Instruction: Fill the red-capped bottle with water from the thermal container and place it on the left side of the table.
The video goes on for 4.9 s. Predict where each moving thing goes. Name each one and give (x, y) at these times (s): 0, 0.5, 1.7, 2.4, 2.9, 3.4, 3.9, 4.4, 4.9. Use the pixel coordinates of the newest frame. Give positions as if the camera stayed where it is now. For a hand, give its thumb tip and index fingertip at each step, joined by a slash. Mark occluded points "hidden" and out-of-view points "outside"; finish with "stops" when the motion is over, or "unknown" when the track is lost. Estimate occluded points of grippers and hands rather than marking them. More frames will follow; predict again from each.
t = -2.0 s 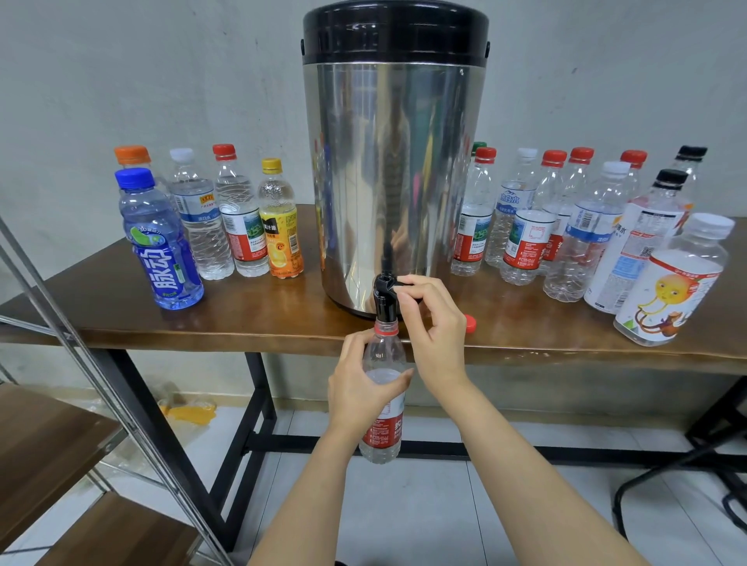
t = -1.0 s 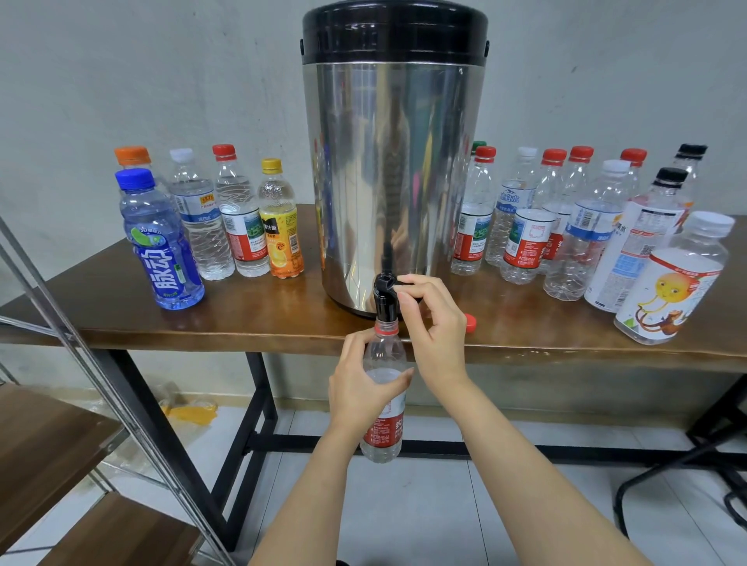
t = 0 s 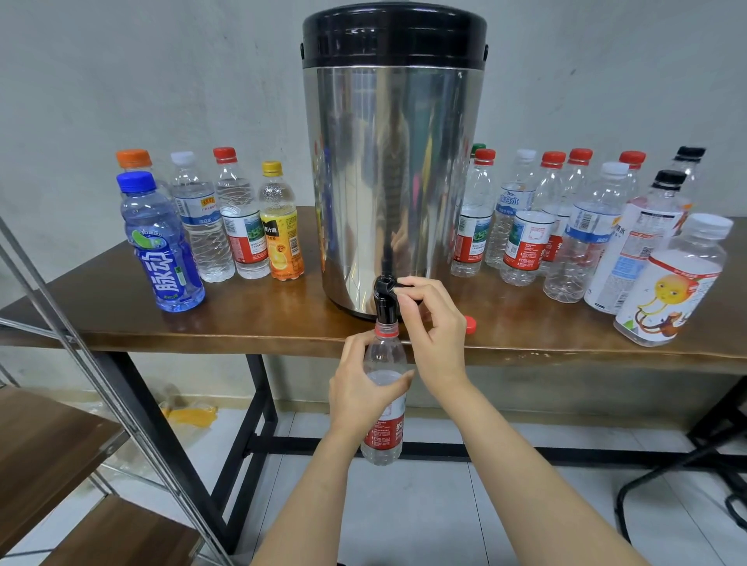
clear bottle with red and white label: (385, 398) (385, 399) (384, 396) (383, 397) (383, 397) (384, 397) (377, 413) (347, 422) (331, 429)
red bottle cap: (470, 326) (470, 326) hidden hidden hidden hidden (460, 330) (382, 324) (346, 345)
black tap lever: (399, 291) (399, 290) (401, 293) (400, 293) (390, 287) (382, 265) stops
left hand: (414, 371)/(388, 332) (414, 373)/(388, 334) (416, 372)/(388, 335) (414, 373)/(387, 337) (414, 374)/(386, 337) (413, 374)/(386, 340) (414, 395)/(388, 351) (387, 404)/(357, 354) (381, 413)/(350, 352)
right hand: (407, 294)/(395, 294) (406, 294)/(394, 294) (410, 302)/(396, 287) (414, 300)/(396, 287) (400, 287)/(387, 286) (401, 271)/(397, 262) (452, 331)/(449, 316) (385, 333)/(363, 312) (334, 357)/(340, 336)

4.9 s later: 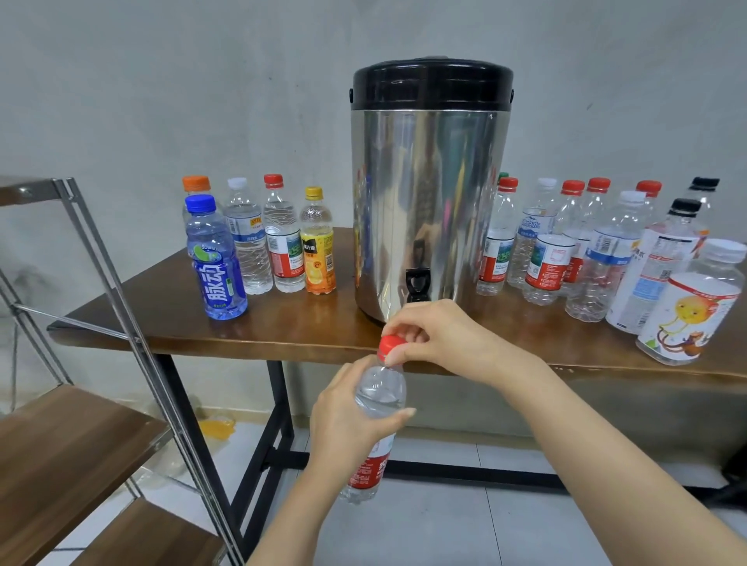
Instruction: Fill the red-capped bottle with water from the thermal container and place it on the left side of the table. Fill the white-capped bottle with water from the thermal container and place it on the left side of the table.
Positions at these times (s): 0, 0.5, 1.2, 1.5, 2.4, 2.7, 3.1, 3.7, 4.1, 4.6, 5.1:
clear bottle with red and white label: (373, 426) (361, 422) (289, 274) (279, 262) (247, 247) stops
red bottle cap: (392, 347) (373, 342) (277, 204) (267, 197) (234, 186) stops
squat bottle with yellow cartoon label: (691, 308) (691, 308) (691, 308) (691, 308) (691, 308) (691, 308) (691, 308) (691, 308) (691, 308) (682, 308) (559, 321)
white bottle cap: (724, 250) (724, 250) (724, 250) (724, 250) (724, 250) (724, 250) (724, 250) (724, 250) (724, 250) (716, 251) (586, 253)
blue drink bottle with blue cap: (215, 260) (215, 260) (215, 260) (215, 260) (207, 243) (206, 242) (219, 253) stops
left hand: (418, 413)/(388, 358) (402, 404)/(373, 353) (314, 241)/(266, 216) (269, 264)/(202, 250) (248, 273)/(181, 251) (240, 276)/(183, 253) (292, 316)/(289, 307) (549, 311)/(545, 305) (570, 319)/(562, 312) (585, 325)/(573, 321) (570, 329)/(546, 289)
right hand: (377, 360)/(380, 342) (373, 345)/(365, 335) (287, 327)/(313, 265) (277, 310)/(303, 259) (243, 289)/(268, 252) (256, 294)/(274, 252) (328, 320)/(327, 298) (568, 327)/(566, 309) (642, 330)/(664, 308) (644, 324)/(723, 302) (543, 359)/(572, 299)

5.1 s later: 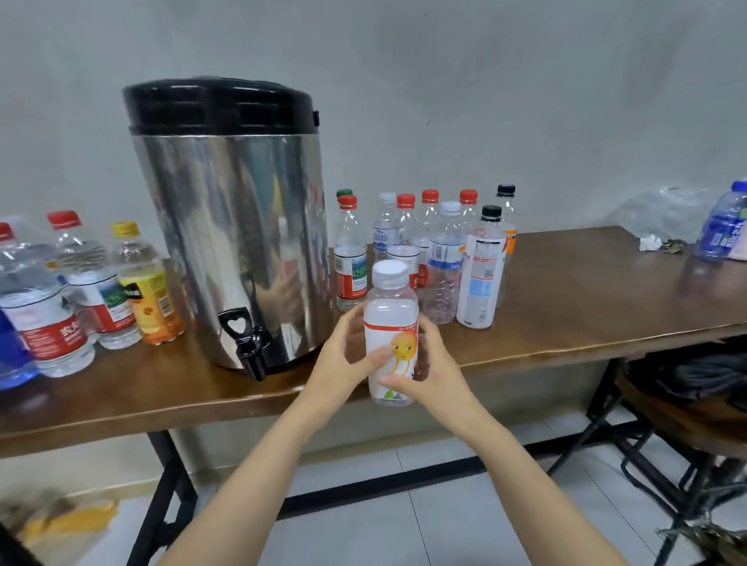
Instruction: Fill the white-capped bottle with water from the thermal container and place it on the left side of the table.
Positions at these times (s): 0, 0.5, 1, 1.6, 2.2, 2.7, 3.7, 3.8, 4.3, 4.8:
squat bottle with yellow cartoon label: (391, 338) (314, 434) (301, 452) (293, 467) (270, 456) (275, 441) (271, 443) stops
white bottle cap: (390, 273) (313, 376) (290, 393) (277, 370) (334, 366) (322, 369) stops
black tap lever: (236, 322) (236, 322) (236, 322) (236, 322) (236, 322) (236, 322) (241, 349) (244, 349) (251, 350) (253, 349)
left hand: (394, 347)/(376, 308) (339, 445)/(307, 384) (319, 459)/(292, 400) (308, 470)/(281, 417) (284, 435)/(243, 399) (290, 417)/(256, 379) (287, 423)/(254, 384) stops
right hand: (380, 380)/(403, 313) (306, 365)/(335, 363) (287, 391)/(290, 361) (297, 377)/(285, 344) (340, 371)/(346, 351) (330, 353)/(334, 321) (250, 350)/(244, 355) (250, 362)/(247, 360) (242, 365)/(255, 360) (249, 360)/(259, 356)

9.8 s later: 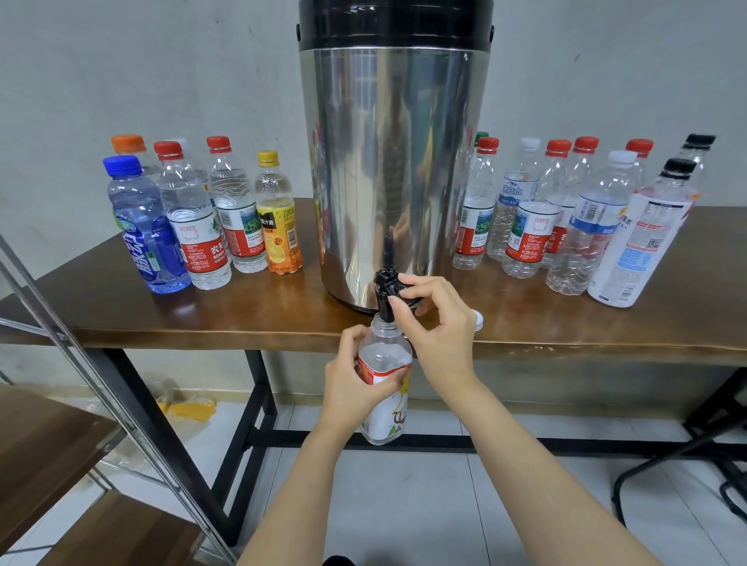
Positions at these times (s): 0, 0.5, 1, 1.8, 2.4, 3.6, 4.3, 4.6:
squat bottle with yellow cartoon label: (384, 383) (384, 382) (385, 383) (384, 382) (384, 382) (308, 421) (264, 417) (233, 322)
white bottle cap: (477, 320) (477, 320) (477, 320) (477, 320) (477, 320) (321, 354) (267, 350) (186, 245)
black tap lever: (402, 288) (402, 288) (402, 289) (398, 285) (384, 259) stops
left hand: (408, 370)/(374, 329) (410, 370)/(374, 328) (409, 370)/(375, 328) (407, 372)/(374, 330) (406, 374)/(374, 332) (344, 419)/(320, 354) (302, 410)/(273, 351) (259, 307)/(206, 266)
right hand: (398, 296)/(402, 295) (399, 297)/(403, 295) (395, 298)/(401, 295) (397, 286)/(403, 285) (443, 285)/(448, 281) (329, 358)/(322, 339) (287, 355)/(273, 336) (284, 270)/(275, 246)

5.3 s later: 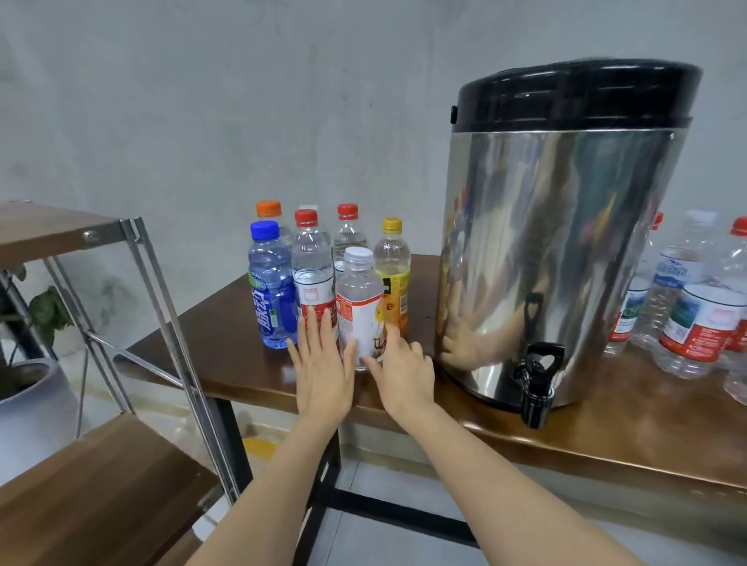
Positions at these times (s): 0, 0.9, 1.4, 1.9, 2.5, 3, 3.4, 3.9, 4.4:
squat bottle with yellow cartoon label: (361, 313) (357, 307) (355, 305) (350, 326) (351, 331) (352, 331) (353, 328) (357, 325) (353, 307)
white bottle cap: (358, 257) (353, 250) (351, 248) (345, 265) (344, 270) (345, 269) (348, 269) (354, 267) (351, 253)
left hand: (350, 334)/(317, 304) (374, 356)/(366, 335) (367, 285)/(337, 245) (369, 313)/(340, 279) (364, 323)/(338, 288) (366, 321)/(338, 284) (369, 342)/(333, 280) (373, 375)/(315, 303) (351, 364)/(322, 324)
right hand: (364, 352)/(388, 321) (400, 358)/(402, 341) (347, 247)/(350, 228) (327, 274)/(340, 259) (350, 279)/(322, 268) (326, 271)/(342, 257) (347, 268)/(349, 245) (347, 327)/(379, 282) (354, 334)/(377, 288)

